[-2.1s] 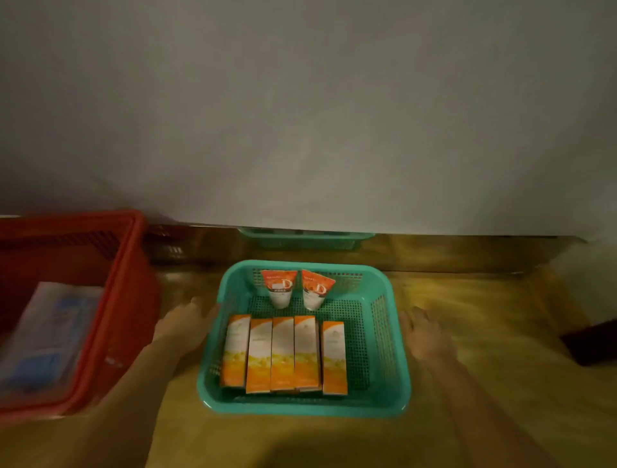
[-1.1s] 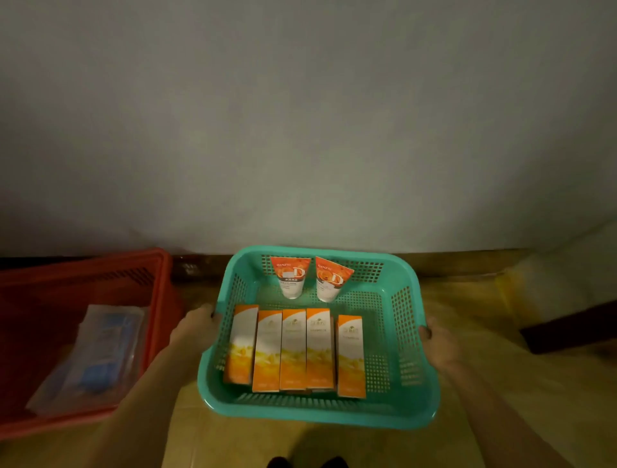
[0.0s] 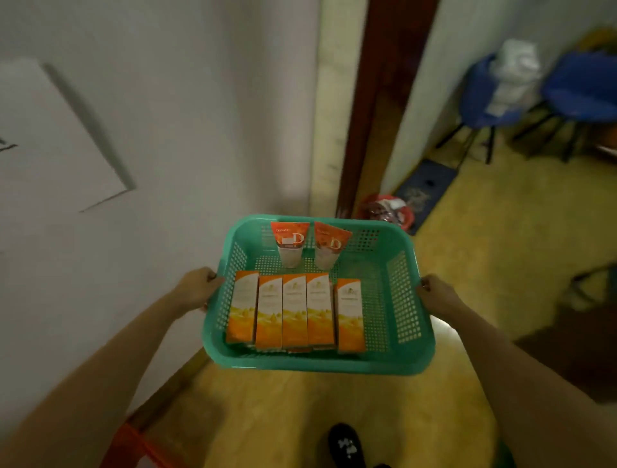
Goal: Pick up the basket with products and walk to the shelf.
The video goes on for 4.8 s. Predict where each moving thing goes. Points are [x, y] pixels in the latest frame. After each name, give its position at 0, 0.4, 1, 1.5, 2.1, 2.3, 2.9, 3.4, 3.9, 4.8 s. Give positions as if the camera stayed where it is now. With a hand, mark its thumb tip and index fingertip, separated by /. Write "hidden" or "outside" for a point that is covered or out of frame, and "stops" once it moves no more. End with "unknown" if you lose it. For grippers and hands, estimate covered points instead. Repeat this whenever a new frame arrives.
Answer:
teal plastic basket: [319, 294] [451, 404] outside hidden hidden hidden hidden hidden hidden outside
orange and white box: [243, 307] [361, 358] outside outside hidden hidden hidden hidden hidden outside
orange and white box: [270, 312] [384, 382] outside outside hidden hidden hidden hidden hidden outside
orange and white box: [295, 311] [415, 405] outside hidden hidden hidden hidden hidden hidden outside
orange and white box: [320, 309] [447, 424] outside hidden hidden hidden hidden hidden hidden outside
orange and white box: [350, 316] [478, 454] outside hidden hidden hidden hidden hidden hidden outside
left hand: [226, 274]/[220, 286] [357, 310]/[346, 319] outside outside unknown
right hand: [414, 283]/[417, 285] outside outside unknown

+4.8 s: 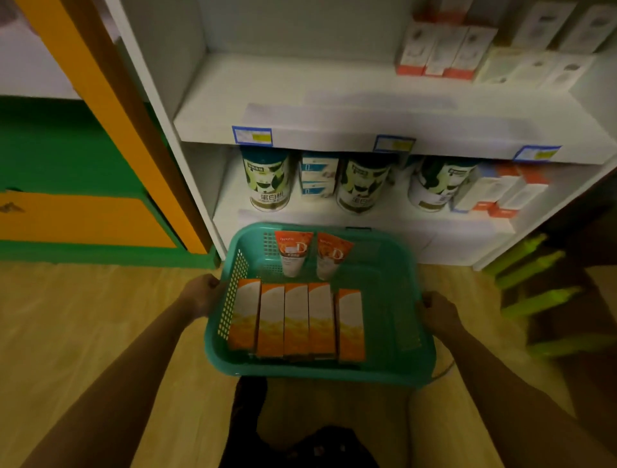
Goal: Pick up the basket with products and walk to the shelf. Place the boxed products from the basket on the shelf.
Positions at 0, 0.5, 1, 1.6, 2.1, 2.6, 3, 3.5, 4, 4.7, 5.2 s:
orange and white box: [245, 315] [265, 318] [271, 320] [271, 324] [271, 309] [269, 152] outside outside outside outside outside
orange and white box: [271, 320] [286, 322] [290, 323] [291, 327] [294, 313] [338, 149] outside outside outside outside outside
left hand: [229, 278]/[224, 294] [250, 295]/[243, 298] [273, 290]/[280, 274] [270, 304]/[280, 287] [271, 297]/[273, 283] [264, 121]/[264, 93] outside outside outside outside outside
right hand: [418, 301]/[420, 298] [398, 307]/[399, 302] [329, 296]/[327, 277] [294, 321]/[293, 294] [290, 301]/[292, 285] [336, 133]/[336, 105] outside outside outside outside outside

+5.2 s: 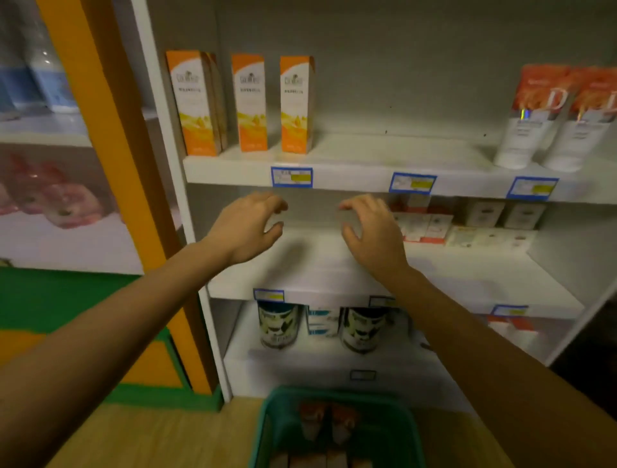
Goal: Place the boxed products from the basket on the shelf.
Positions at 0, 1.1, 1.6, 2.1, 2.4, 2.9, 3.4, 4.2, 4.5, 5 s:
orange and white box: outside outside outside outside outside [335, 342] [365, 170] [358, 107] stops
orange and white box: [279, 461] [279, 461] [279, 461] outside [286, 462] [277, 344] [276, 149] [295, 92] [313, 96] [317, 106]
left hand: [284, 219]/[285, 202] [273, 449]/[270, 443] [277, 456]/[282, 441] outside/[283, 451] [284, 455]/[283, 436] [273, 319]/[270, 295] [277, 132]/[274, 102] [296, 72]/[291, 41] [315, 79]/[309, 53] [319, 80]/[315, 45]
right hand: [346, 224]/[340, 210] outside/[315, 450] outside/[322, 456] outside/[320, 458] [317, 464]/[319, 440] [334, 324]/[332, 300] [366, 140]/[362, 116] [365, 73]/[369, 53] [373, 67]/[377, 45] [382, 99]/[377, 79]

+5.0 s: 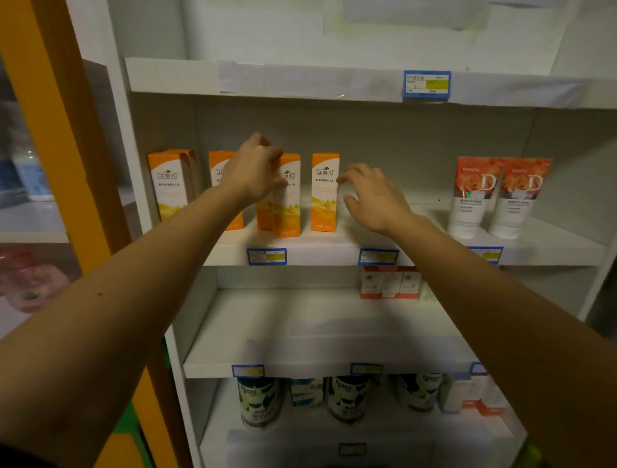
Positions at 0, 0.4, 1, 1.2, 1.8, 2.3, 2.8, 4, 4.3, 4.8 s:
orange and white box: outside outside outside outside outside outside outside [374, 228] [370, 191] [353, 194]
orange and white box: outside outside outside outside outside outside outside [283, 229] [272, 192] [237, 186]
left hand: [288, 175]/[283, 146] [272, 261]/[273, 241] [280, 458]/[275, 432] outside outside outside outside [285, 203]/[281, 180] [274, 167]/[269, 145] [243, 161]/[234, 140]
right hand: [344, 190]/[338, 172] [342, 257]/[339, 233] [335, 462]/[330, 436] outside outside outside outside [377, 200]/[369, 175] [368, 168]/[367, 147] [355, 164]/[356, 145]

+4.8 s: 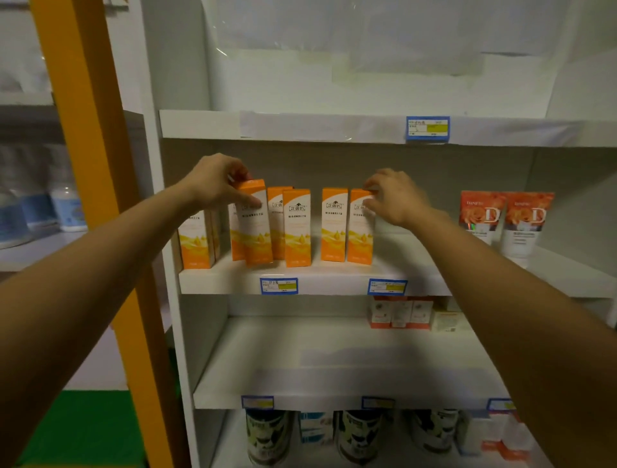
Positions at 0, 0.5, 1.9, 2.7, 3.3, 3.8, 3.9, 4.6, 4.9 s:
orange and white box: [255, 222] [264, 230] hidden hidden hidden hidden hidden [296, 241] [296, 241]
orange and white box: outside outside outside outside outside outside outside [305, 282] [321, 228]
orange and white box: outside outside outside outside outside outside outside [402, 283] [405, 230]
left hand: [259, 198]/[251, 179] [261, 205]/[257, 182] outside outside outside outside outside [308, 263]/[309, 241] [326, 208]/[320, 183]
right hand: [363, 199]/[363, 181] [360, 215]/[355, 193] outside outside outside outside outside [399, 256]/[391, 232] [400, 209]/[398, 187]

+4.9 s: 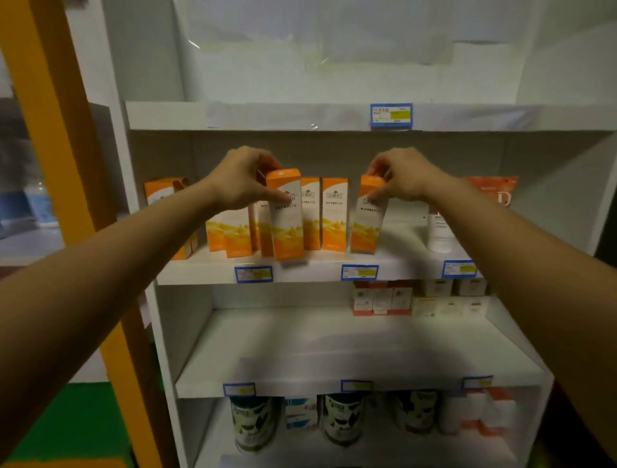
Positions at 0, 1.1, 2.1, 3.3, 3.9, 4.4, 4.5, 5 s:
orange and white box: outside outside outside outside outside outside [362, 436] [357, 241]
orange and white box: [286, 214] [302, 218] stops
orange and white box: [368, 214] [360, 203] stops
orange and white box: hidden hidden hidden outside outside outside [297, 438] [255, 251]
left hand: [290, 195]/[286, 171] [304, 204]/[306, 168] outside outside outside outside/[300, 442] [296, 432]/[289, 403] [255, 230]/[249, 202]
right hand: [365, 195]/[365, 174] [366, 204]/[367, 184] outside outside outside [348, 446]/[355, 406] [344, 410]/[354, 373] [336, 212]/[357, 183]

